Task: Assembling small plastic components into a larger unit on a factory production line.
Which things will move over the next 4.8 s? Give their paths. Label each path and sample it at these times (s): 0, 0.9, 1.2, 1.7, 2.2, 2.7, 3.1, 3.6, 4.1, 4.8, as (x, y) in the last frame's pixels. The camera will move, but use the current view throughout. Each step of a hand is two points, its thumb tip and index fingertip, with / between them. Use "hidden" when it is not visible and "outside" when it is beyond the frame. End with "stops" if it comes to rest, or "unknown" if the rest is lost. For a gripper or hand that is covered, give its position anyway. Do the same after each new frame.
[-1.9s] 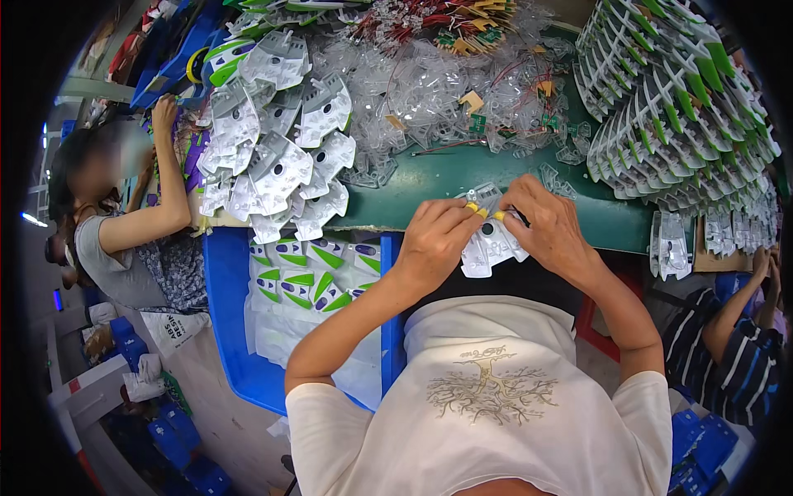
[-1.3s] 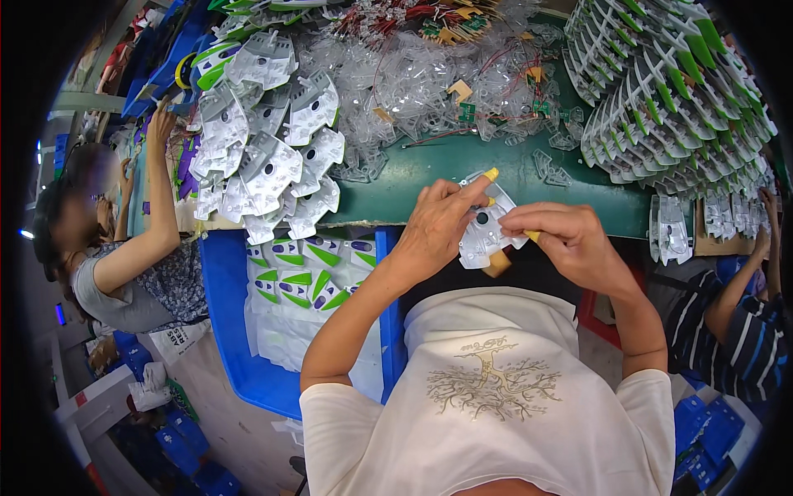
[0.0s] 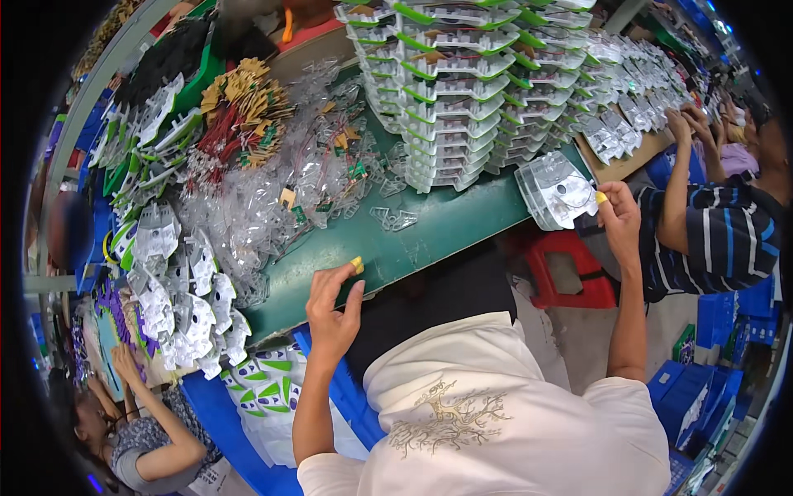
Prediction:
white plastic housing shell: hidden hidden hidden hidden hidden (145, 120) (145, 120) (158, 102) (265, 249) (347, 293)
small circuit board with wired LED: hidden hidden hidden (314, 290) (368, 332) (337, 297) (351, 268) (373, 249) (388, 229) hidden
left hand: (356, 286)/(351, 267) (340, 312)/(333, 300) (350, 296)/(342, 285) (303, 317)/(291, 291) (336, 339)/(328, 321) (336, 305)/(323, 295) (345, 273)/(342, 258) (174, 115)/(167, 104) (292, 275)/(286, 259) (356, 297)/(344, 285)
right hand: (599, 199)/(597, 189) (340, 191)/(331, 185) (353, 142)/(340, 135) (325, 226)/(353, 269) (359, 312)/(377, 331) (354, 300)/(338, 296) (360, 268)/(350, 266) (362, 239)/(359, 233) (397, 246)/(394, 240) (383, 282)/(373, 277)

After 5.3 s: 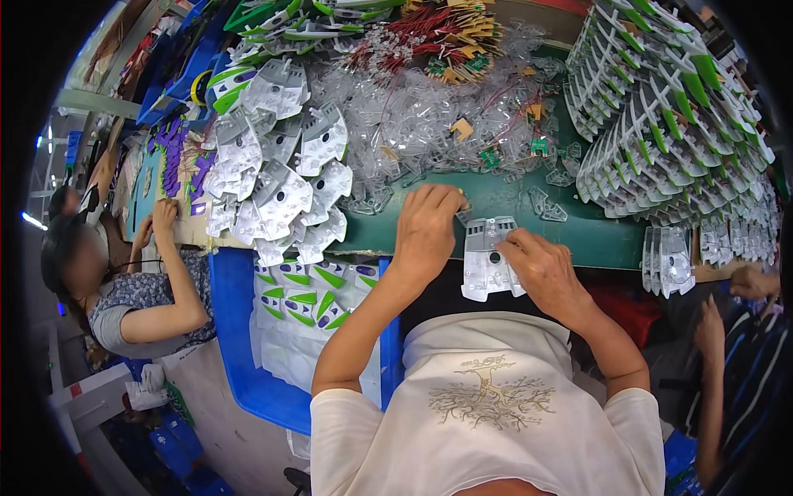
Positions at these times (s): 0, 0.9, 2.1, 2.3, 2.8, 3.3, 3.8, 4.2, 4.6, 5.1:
white plastic housing shell: (492, 258) (501, 261) (506, 259) (499, 263) (611, 288) (670, 260) (685, 261) stops
small circuit board with wired LED: hidden hidden (499, 275) (482, 276) (595, 310) (662, 266) (681, 277) stops
small circuit board with wired LED: (489, 159) (489, 159) (489, 159) (489, 159) (489, 159) (489, 159) (489, 159) (492, 217) (492, 281) (481, 233)
clear plastic lens piece: (466, 213) (498, 232) hidden hidden hidden hidden hidden hidden hidden hidden
left hand: (452, 208)/(458, 201) (479, 260)/(491, 244) (492, 251)/(516, 210) (473, 243)/(492, 210) (483, 249)/(496, 233) (486, 260)/(497, 244) (477, 277)/(485, 262) (421, 259)/(421, 246) (440, 238)/(440, 224) (471, 236)/(463, 218)
right hand: (520, 261)/(507, 247) (518, 256)/(511, 245) (532, 289)/(528, 267) (530, 272)/(538, 254) (641, 312)/(647, 297) (698, 283)/(703, 273) (460, 214)/(455, 205) (436, 195)/(429, 186) (474, 239)/(464, 228) (488, 240)/(486, 232)

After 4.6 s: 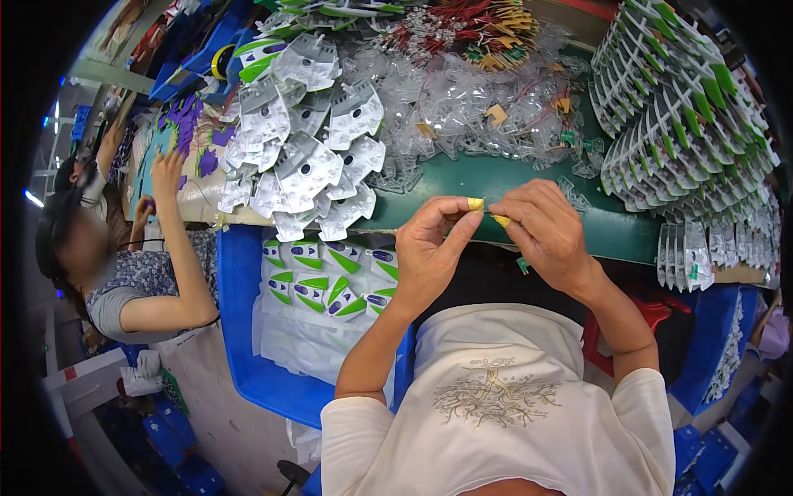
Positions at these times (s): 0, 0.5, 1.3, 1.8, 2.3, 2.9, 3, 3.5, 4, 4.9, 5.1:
white plastic housing shell: hidden hidden outside (508, 208) (494, 240) (524, 259) (529, 260) (528, 253) (528, 251) stops
small circuit board with wired LED: (523, 264) (513, 216) (554, 236) (576, 247) hidden hidden hidden hidden hidden (523, 260) (517, 264)
clear plastic lens piece: (575, 197) (575, 197) (575, 197) (575, 197) (575, 197) (583, 203) (580, 201) (527, 224) (527, 224) hidden hidden
left hand: (475, 217)/(475, 203) (503, 218)/(496, 200) outside (479, 255)/(490, 245) (468, 274)/(479, 274) (552, 204)/(573, 198) (549, 207)/(572, 203) (498, 251)/(515, 235) (509, 249)/(517, 235) (514, 246)/(538, 205) (512, 242)/(535, 204)
right hand: (508, 220)/(501, 207) (522, 222)/(520, 214) (544, 194)/(543, 189) (568, 214)/(567, 209) (510, 241)/(510, 233) (541, 262)/(533, 247) (546, 263)/(537, 248) (544, 256)/(537, 242) (546, 245)/(549, 237) (540, 287)/(535, 273) (548, 286)/(546, 273)

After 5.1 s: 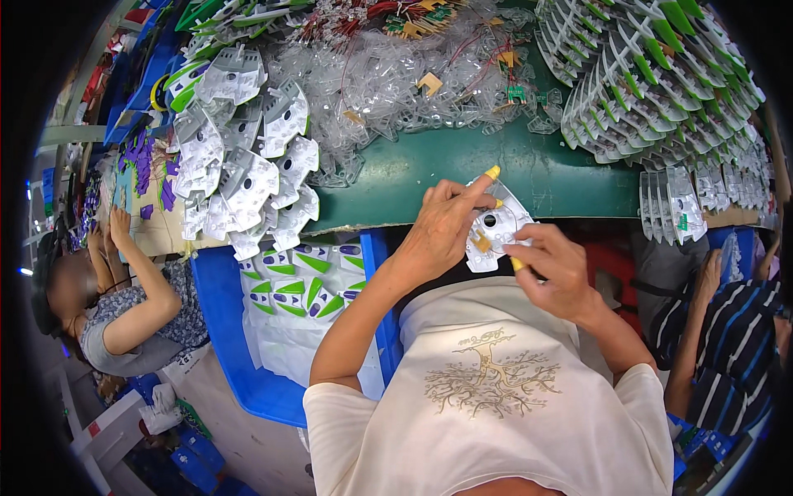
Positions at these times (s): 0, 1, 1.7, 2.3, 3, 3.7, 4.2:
white plastic housing shell: (496, 223) (679, 204) (698, 208) stops
small circuit board with wired LED: (481, 242) (679, 211) (697, 220) stops
small circuit board with wired LED: hidden hidden hidden hidden hidden (514, 162) (532, 212)
left hand: (474, 217)/(492, 173) (479, 213)/(484, 185) (471, 207)/(478, 193) (472, 209)/(479, 199) (477, 215)/(481, 201) (446, 183)/(449, 164) (450, 166)/(459, 155)
right hand: (522, 259)/(515, 246) (706, 233)/(710, 224) (511, 41)/(512, 37) (479, 43)/(478, 35) (508, 21)/(508, 20) (522, 181)/(528, 176) (551, 232)/(553, 225)

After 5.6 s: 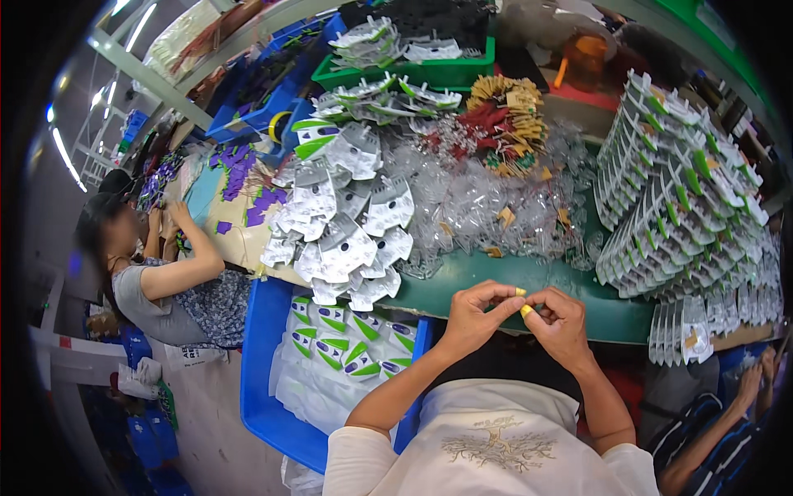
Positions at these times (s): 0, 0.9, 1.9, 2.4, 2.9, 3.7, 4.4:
white plastic housing shell: (364, 35) (362, 37) (507, 322) (507, 321) (508, 322) (513, 322) (515, 324)
small circuit board with wired LED: (525, 301) (548, 306) (577, 308) (578, 311) (580, 312) hidden hidden
clear plastic lens piece: hidden hidden hidden hidden (485, 247) (476, 289) (515, 299)
left hand: (517, 302)/(516, 294) (352, 49)/(354, 40) (485, 301)/(491, 289) (466, 236)/(474, 219) (475, 274)/(483, 259) (457, 309)/(469, 296) (500, 322)/(507, 309)
right hand: (529, 312)/(529, 304) (545, 313)/(546, 308) (530, 327)/(525, 319) (531, 326)/(522, 315) (532, 324)/(523, 313) (537, 322)/(525, 310) (531, 314)/(530, 308)

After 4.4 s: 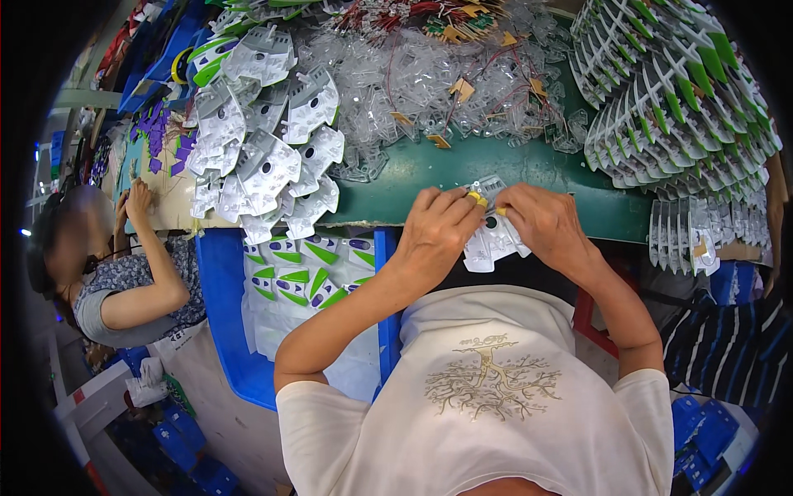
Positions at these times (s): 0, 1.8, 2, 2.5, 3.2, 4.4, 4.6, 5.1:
white plastic housing shell: (492, 226) (531, 235) (692, 250) (712, 236) stops
small circuit board with wired LED: hidden (525, 275) (682, 281) (708, 259) stops
left hand: (473, 225)/(480, 208) (457, 212)/(468, 176) (480, 215)/(492, 188) (487, 224)/(496, 197) (487, 223)/(496, 208) (464, 166)/(462, 150) (473, 168)/(473, 156) (488, 170)/(482, 151)
right hand: (509, 211)/(508, 205) (578, 251)/(583, 235) (711, 279)/(719, 270) (727, 281)/(733, 272) (523, 94)/(512, 81) (538, 170)/(535, 158) (510, 172)/(503, 156) (504, 170)/(502, 161)

